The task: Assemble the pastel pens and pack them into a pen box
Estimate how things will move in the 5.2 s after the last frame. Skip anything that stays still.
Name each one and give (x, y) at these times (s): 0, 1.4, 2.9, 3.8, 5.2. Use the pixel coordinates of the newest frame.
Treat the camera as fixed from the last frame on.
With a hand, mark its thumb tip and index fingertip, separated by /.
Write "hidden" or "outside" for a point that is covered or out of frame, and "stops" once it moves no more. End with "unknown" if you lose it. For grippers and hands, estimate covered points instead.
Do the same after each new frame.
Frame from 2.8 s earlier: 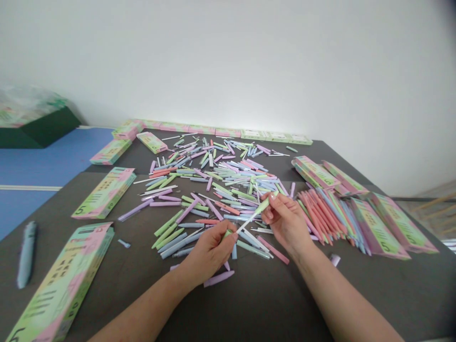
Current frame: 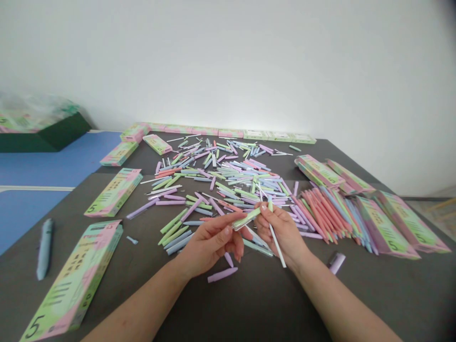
green pen barrel: (244, 220) (222, 217) (220, 225) stops
green tapered pen grip section: (270, 205) (249, 236) (255, 227) (256, 231) (253, 226)
white ink refill: (277, 245) (265, 261) (260, 268) (264, 270) (264, 263)
left hand: (233, 231)/(246, 216) (220, 219)/(222, 208) (241, 227)/(237, 226) (232, 220)/(232, 224) (235, 223)/(234, 225)
right hand: (261, 206)/(259, 211) (238, 225)/(236, 231) (243, 226)/(238, 225) (243, 230)/(239, 228) (240, 227)/(237, 230)

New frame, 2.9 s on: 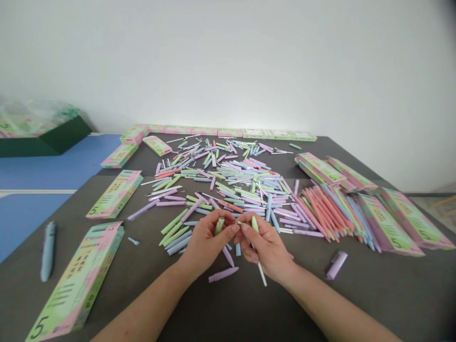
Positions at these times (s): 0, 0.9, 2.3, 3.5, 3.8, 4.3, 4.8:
left hand: (240, 226)/(236, 226) (232, 220)/(232, 224) (235, 223)/(234, 225) (209, 202)/(209, 203) (211, 202)/(211, 206) (215, 208)/(216, 211) (219, 209)/(217, 214)
right hand: (243, 226)/(238, 225) (243, 230)/(239, 227) (240, 227)/(238, 229) (236, 234)/(236, 238) (235, 236)/(235, 241) (237, 232)/(233, 234) (240, 229)/(234, 231)

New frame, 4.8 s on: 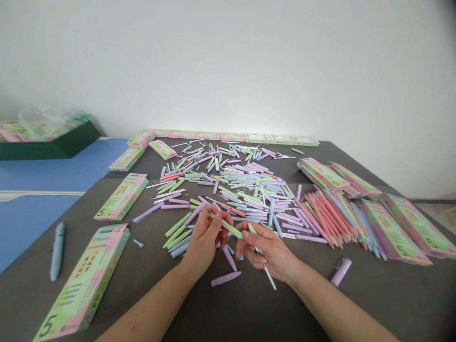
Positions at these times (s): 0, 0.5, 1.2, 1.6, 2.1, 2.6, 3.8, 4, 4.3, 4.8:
green pen barrel: (227, 225) (230, 224) (226, 221) (226, 220) (221, 217) (221, 217) (215, 214) stops
green tapered pen grip section: (253, 232) (255, 233) (267, 230) (267, 220) (283, 220) (281, 222) (269, 228) (267, 228) (270, 229) (271, 223)
white ink refill: (267, 272) (266, 270) (258, 247) (260, 246) (258, 219) (255, 216) (242, 218) stops
left hand: (223, 213)/(221, 217) (225, 214)/(222, 218) (222, 211)/(217, 216) (222, 211)/(216, 216) (217, 209)/(212, 212) (216, 208)/(210, 212) (215, 209)/(206, 204) (214, 209)/(204, 201) (211, 207)/(203, 201) (213, 210)/(200, 195)
right hand: (243, 233)/(238, 235) (246, 228)/(239, 230) (253, 215)/(252, 216) (256, 212)/(249, 217) (278, 204)/(273, 208) (273, 206)/(269, 211) (257, 218)/(253, 218) (255, 219)/(252, 219) (262, 214)/(255, 214) (257, 219)/(254, 219)

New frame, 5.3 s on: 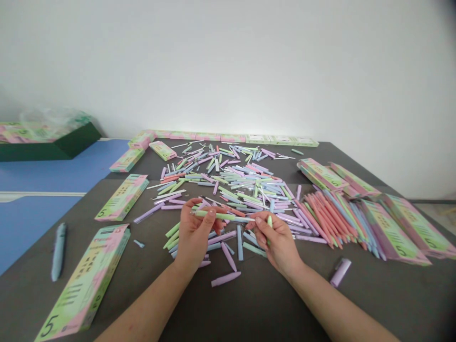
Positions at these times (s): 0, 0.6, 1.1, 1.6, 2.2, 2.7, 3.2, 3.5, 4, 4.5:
white ink refill: (242, 219) (242, 219) (242, 219) (242, 220) (242, 220) (243, 219) (237, 216) stops
left hand: (215, 211)/(203, 202) (213, 208)/(217, 213) (209, 205)/(218, 213) (214, 208)/(221, 215) (215, 210)/(227, 218) (212, 206)/(223, 216) (203, 201)/(217, 212) stops
right hand: (256, 219)/(253, 220) (256, 220)/(253, 220) (257, 219)/(253, 219) (256, 219)/(251, 220) (255, 219)/(253, 220) (258, 215)/(252, 218) (280, 204)/(277, 216) (269, 209)/(265, 215) (262, 235)/(261, 238) (264, 234)/(261, 236)

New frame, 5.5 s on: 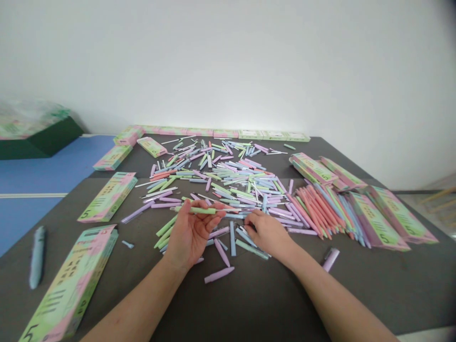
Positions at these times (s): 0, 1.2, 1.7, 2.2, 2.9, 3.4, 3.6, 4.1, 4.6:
green tapered pen grip section: hidden (272, 221) (270, 222) (276, 213) (264, 206) (260, 208) (258, 210) (246, 216) (243, 219)
left hand: (193, 198)/(206, 208) (198, 200)/(212, 211) (198, 202)/(210, 211) (193, 202)/(205, 209) (190, 201)/(202, 207) (189, 200)/(201, 207) (191, 200)/(202, 208) (199, 201)/(211, 212) (201, 203)/(217, 213)
right hand: (248, 226)/(247, 228) (249, 219)/(246, 217) (248, 219)/(245, 217) (273, 200)/(270, 212) (277, 194)/(269, 203) (267, 202)/(266, 205) (264, 205)/(263, 207) (247, 222)/(245, 213) (242, 225)/(241, 218)

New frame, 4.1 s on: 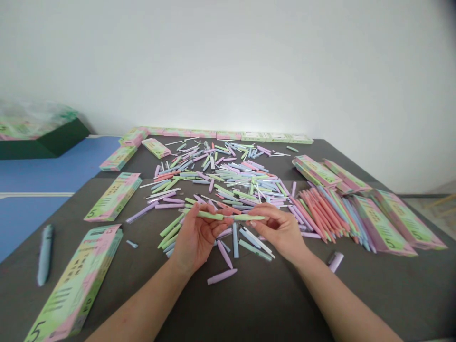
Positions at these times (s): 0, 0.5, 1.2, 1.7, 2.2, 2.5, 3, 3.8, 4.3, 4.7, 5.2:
green pen barrel: (207, 215) (208, 216) (209, 218) (211, 217) (218, 222) (224, 224) (225, 222) (233, 232) (235, 234) stops
green tapered pen grip section: (249, 218) (246, 220) (245, 224) (246, 218) (257, 212) (257, 212) (261, 212) (254, 225) stops
left hand: (202, 203)/(214, 213) (205, 205)/(220, 214) (213, 210)/(225, 217) (216, 213)/(225, 213) (231, 226)/(230, 219) (225, 225)/(235, 220) (229, 226)/(236, 219) (232, 237)/(240, 232) (234, 238)/(235, 237) stops
right hand: (250, 224)/(248, 215) (246, 227)/(244, 220) (245, 227)/(244, 223) (255, 215)/(253, 215) (263, 210)/(262, 209) (262, 211)/(260, 208) (263, 215)/(260, 209) (251, 232)/(246, 229) (248, 233)/(245, 231) (247, 233)/(244, 234) (247, 234)/(246, 231)

